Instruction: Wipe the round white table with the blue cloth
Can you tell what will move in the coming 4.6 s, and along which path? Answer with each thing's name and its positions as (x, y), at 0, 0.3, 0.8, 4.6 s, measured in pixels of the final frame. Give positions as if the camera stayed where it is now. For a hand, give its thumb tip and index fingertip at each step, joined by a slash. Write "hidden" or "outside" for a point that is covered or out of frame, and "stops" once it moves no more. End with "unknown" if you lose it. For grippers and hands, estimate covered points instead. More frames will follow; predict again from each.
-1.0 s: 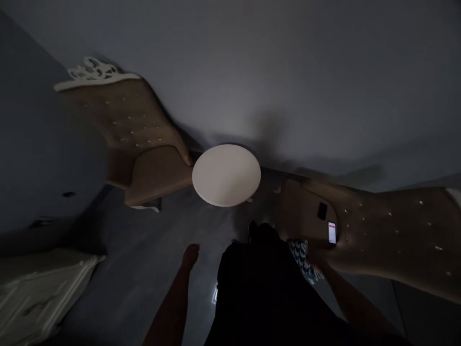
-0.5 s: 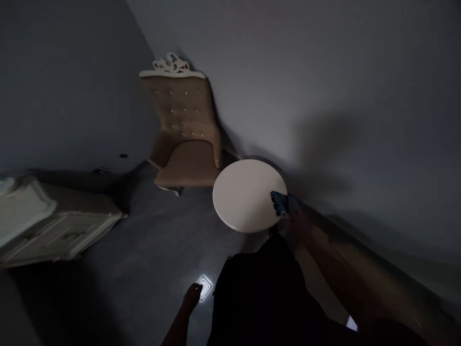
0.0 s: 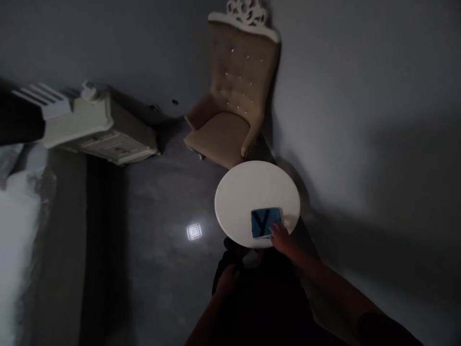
blue patterned cloth: (265, 222) (264, 221) (265, 222) (285, 220)
left hand: (236, 272)/(236, 265) (248, 281)/(245, 271) unknown
right hand: (272, 236)/(270, 227) (261, 225)/(259, 216) (262, 225)/(259, 216) (283, 223)/(285, 212)

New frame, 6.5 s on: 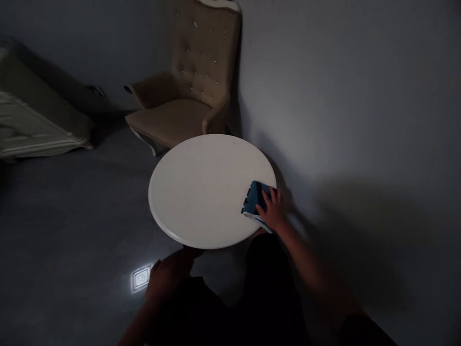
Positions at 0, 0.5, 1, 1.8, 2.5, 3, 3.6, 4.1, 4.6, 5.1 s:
blue patterned cloth: (259, 204) (243, 152) (170, 157) (254, 215) (173, 236) (261, 197) (164, 220) (261, 178) (154, 203) (243, 173)
left hand: (185, 267)/(189, 253) (178, 255)/(183, 248) (172, 255)/(178, 247) (180, 262)/(182, 265) (176, 263)/(175, 265) (176, 262)/(176, 269) (177, 261)/(176, 269) (177, 262)/(177, 268) (175, 260)/(177, 266) (176, 261)/(176, 270)
right hand: (256, 205)/(262, 191) (240, 150)/(247, 143) (158, 159)/(164, 149) (248, 218)/(249, 202) (153, 251)/(159, 224) (260, 194)/(265, 184) (150, 232)/(153, 209) (258, 175)/(266, 167) (140, 210)/(145, 191) (240, 172)/(246, 162)

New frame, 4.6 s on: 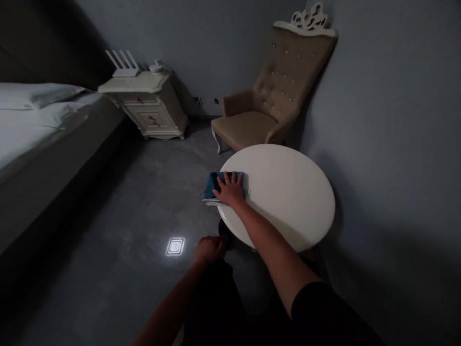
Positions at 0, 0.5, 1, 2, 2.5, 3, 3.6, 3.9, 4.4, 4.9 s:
blue patterned cloth: (223, 187) (302, 185) (281, 182) (309, 171) (262, 161) (240, 151) (316, 177) (314, 223) (313, 197) (304, 160)
right hand: (214, 190)/(219, 177) (300, 183)/(308, 175) (274, 182)/(282, 173) (305, 167)/(313, 162) (254, 159)/(262, 153) (235, 149)/(240, 143) (315, 176)/(324, 169) (311, 225)/(318, 212) (306, 195)/(314, 186) (303, 156)/(311, 152)

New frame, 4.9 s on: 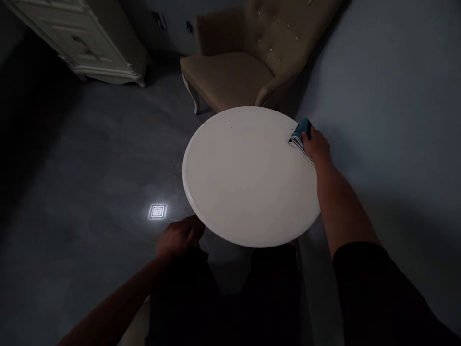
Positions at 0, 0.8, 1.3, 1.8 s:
blue patterned cloth: (302, 137) (291, 226) (292, 132) (293, 168)
left hand: (193, 229)/(197, 227) (198, 239)/(200, 239) (195, 229)/(200, 226) (197, 232)/(198, 234)
right hand: (303, 132)/(312, 128) (277, 226)/(284, 207) (285, 127)/(294, 119) (283, 167)/(291, 154)

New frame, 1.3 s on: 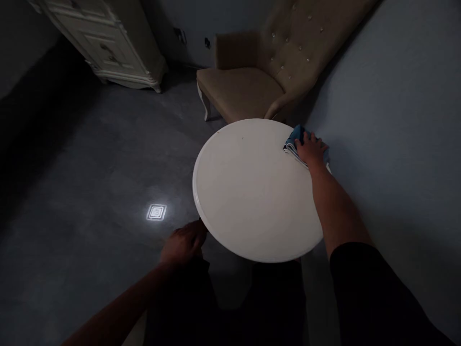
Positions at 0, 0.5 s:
blue patterned cloth: (303, 145) (303, 181)
right hand: (296, 140)/(305, 132) (292, 179)/(301, 167)

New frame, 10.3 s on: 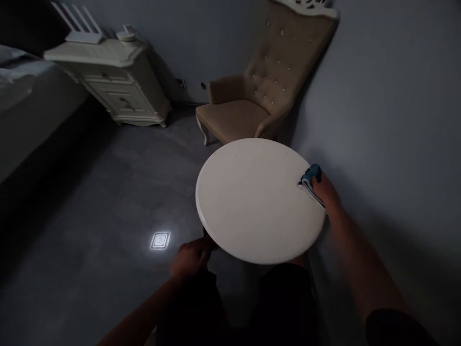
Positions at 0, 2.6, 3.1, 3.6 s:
blue patterned cloth: (313, 183) (304, 168) (305, 235) (291, 151)
left hand: (206, 248)/(212, 248) (212, 160)/(207, 169) (211, 160)/(207, 169) unknown
right hand: (310, 171)/(316, 171) (305, 165)/(313, 161) (303, 237)/(305, 217) (292, 147)/(298, 146)

